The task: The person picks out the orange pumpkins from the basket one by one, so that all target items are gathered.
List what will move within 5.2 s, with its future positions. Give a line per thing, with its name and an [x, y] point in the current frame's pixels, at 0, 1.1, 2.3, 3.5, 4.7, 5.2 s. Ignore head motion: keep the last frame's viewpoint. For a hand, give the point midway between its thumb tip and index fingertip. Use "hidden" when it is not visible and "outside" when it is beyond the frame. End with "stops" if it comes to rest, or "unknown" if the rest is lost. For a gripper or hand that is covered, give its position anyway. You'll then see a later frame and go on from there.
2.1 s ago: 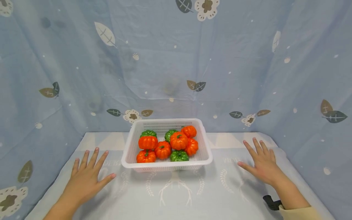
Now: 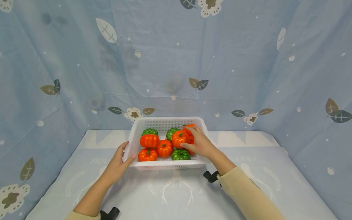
orange toy pumpkin: [180, 139] [180, 139] [200, 135] [221, 135] stops
right hand: [181, 136] [181, 138] [201, 134] [223, 135] stops

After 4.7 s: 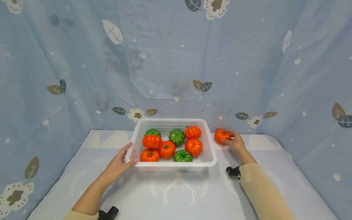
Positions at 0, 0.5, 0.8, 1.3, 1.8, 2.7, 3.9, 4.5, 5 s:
orange toy pumpkin: [193, 133] [193, 133] [193, 133] [193, 133] [193, 133] [192, 133] [191, 132] [196, 126] [211, 128]
right hand: [224, 136] [225, 136] [226, 135] [225, 131] [211, 124] [190, 127] [189, 129] [198, 123] [213, 126]

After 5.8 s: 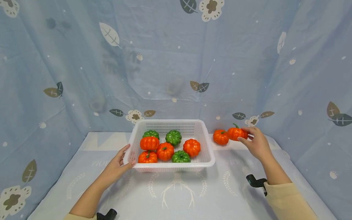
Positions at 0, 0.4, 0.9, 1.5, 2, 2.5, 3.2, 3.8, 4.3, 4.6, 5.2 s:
right hand: [239, 134] [244, 135] [242, 136] [240, 137] [240, 138] [240, 138] [239, 138] [241, 137] [234, 136] [223, 137] [199, 138]

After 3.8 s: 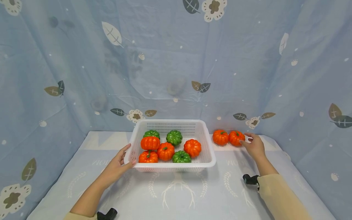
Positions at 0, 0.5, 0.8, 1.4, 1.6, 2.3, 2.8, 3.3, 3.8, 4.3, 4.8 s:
orange toy pumpkin: [193, 148] [193, 148] [193, 148] [193, 148] [193, 148] [193, 148] [192, 148] [192, 148] [192, 148] [193, 144] [204, 140]
right hand: [242, 138] [235, 137] [224, 138] [200, 138] [195, 139] [187, 142] [188, 142] [189, 144] [189, 144] [190, 140] [203, 136]

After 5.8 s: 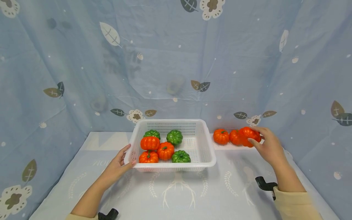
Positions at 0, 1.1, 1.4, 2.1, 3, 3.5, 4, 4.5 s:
orange toy pumpkin: [249, 137] [256, 142] [256, 143] [256, 147] [256, 141] [255, 140] stops
right hand: [249, 135] [256, 139] [255, 139] [260, 145] [260, 142] stops

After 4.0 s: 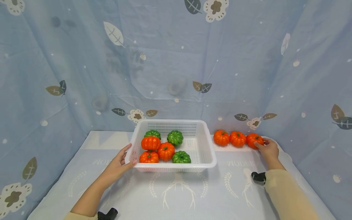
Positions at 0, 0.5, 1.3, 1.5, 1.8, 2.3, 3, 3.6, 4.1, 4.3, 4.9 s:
right hand: [259, 142] [259, 142] [262, 139] [261, 139] [254, 140] [225, 143] [185, 146] [160, 145] [151, 143] stops

